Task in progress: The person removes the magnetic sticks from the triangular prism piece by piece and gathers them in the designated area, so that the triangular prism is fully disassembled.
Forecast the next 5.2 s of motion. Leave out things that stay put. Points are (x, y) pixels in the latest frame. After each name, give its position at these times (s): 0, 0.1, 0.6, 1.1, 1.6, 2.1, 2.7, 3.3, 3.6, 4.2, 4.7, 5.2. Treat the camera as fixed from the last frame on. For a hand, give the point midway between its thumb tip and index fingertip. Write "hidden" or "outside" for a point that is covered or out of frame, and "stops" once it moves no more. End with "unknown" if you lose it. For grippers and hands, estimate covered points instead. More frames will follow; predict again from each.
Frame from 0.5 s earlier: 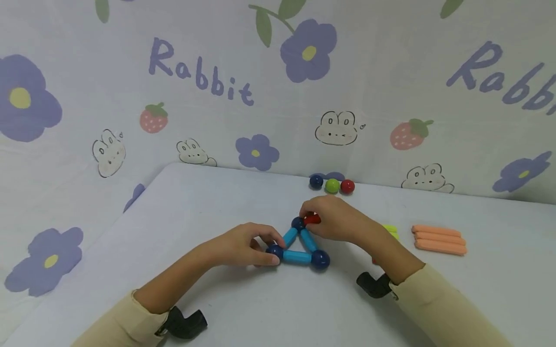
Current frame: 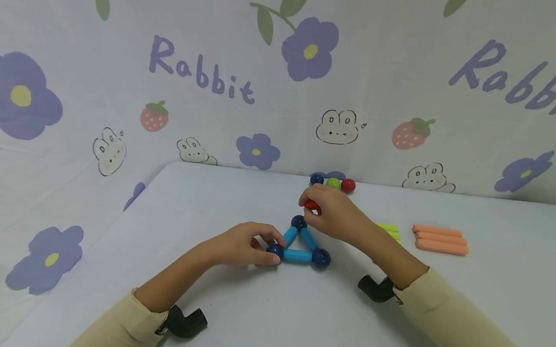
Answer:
red magnetic stick: (312, 205) (314, 208) (341, 225) (374, 239) (384, 272) (388, 271) (385, 268) hidden hidden hidden hidden hidden
dark blue magnetic ball: (321, 258) (321, 258) (321, 258) (321, 258) (321, 258) (321, 258) (321, 258) (321, 258) (321, 258) (324, 259) (326, 261) (333, 257)
right hand: (306, 207) (307, 210) (330, 223) (360, 238) (371, 267) (385, 264) (386, 262) (368, 255) (330, 253) (319, 260) (321, 260) (326, 255)

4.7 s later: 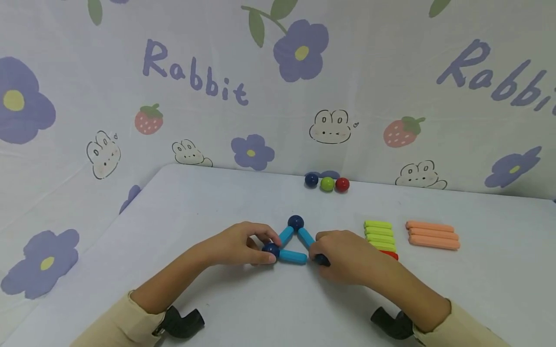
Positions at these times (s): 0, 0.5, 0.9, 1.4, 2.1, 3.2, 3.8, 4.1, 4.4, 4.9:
dark blue magnetic ball: (321, 259) (327, 255) (324, 248) (315, 202) (293, 173) (296, 179) stops
right hand: (317, 258) (321, 253) (319, 248) (310, 205) (296, 176) (298, 176) (315, 207) (306, 230) (304, 237) (309, 238)

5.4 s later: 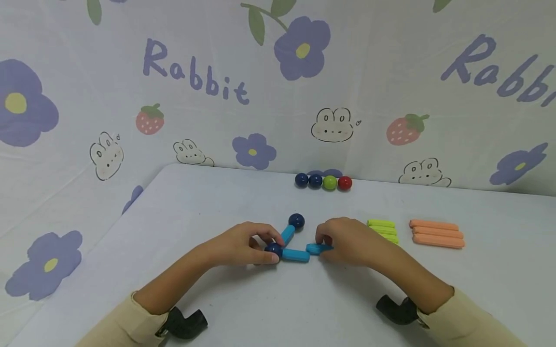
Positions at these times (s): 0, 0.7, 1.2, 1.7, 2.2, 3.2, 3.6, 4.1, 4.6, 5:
light blue magnetic stick: (319, 249) (354, 252) (386, 275) (388, 279) (387, 274) hidden hidden hidden hidden hidden
light blue magnetic stick: (295, 255) (295, 255) (295, 255) (295, 255) (295, 255) (295, 255) (290, 255) (305, 263) (328, 270) (357, 286)
right hand: (319, 245) (350, 248) (381, 271) (385, 275) (386, 272) (315, 251) (294, 250) (304, 260) (324, 265) (351, 283)

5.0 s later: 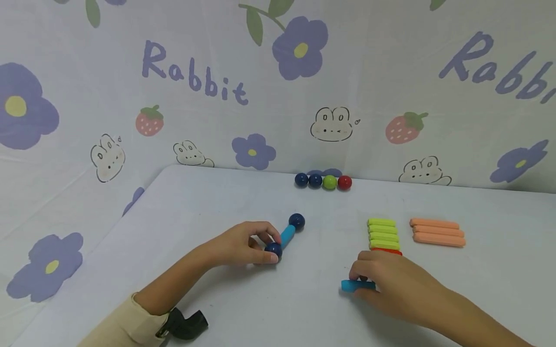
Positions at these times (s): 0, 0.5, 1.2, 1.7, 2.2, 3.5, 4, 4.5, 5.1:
light blue magnetic stick: (357, 285) (385, 292) (389, 283) (382, 281) stops
dark blue magnetic ball: (296, 222) (296, 222) (296, 222) (296, 222) (296, 222) (294, 185) (286, 179) stops
right hand: (351, 283) (380, 288) (385, 280) (371, 262) (307, 223) (292, 189) (288, 180) (289, 179) (284, 191)

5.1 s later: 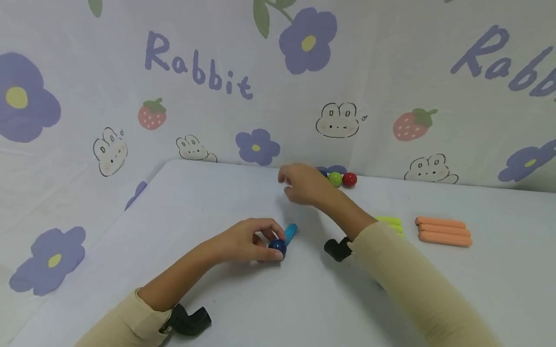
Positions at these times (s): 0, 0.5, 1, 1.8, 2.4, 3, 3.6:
light blue magnetic stick: (290, 233) (295, 245) (297, 261) (347, 295) (392, 292) stops
right hand: (288, 188) (297, 243) (299, 258) (341, 291) (385, 289) (398, 286) (395, 287)

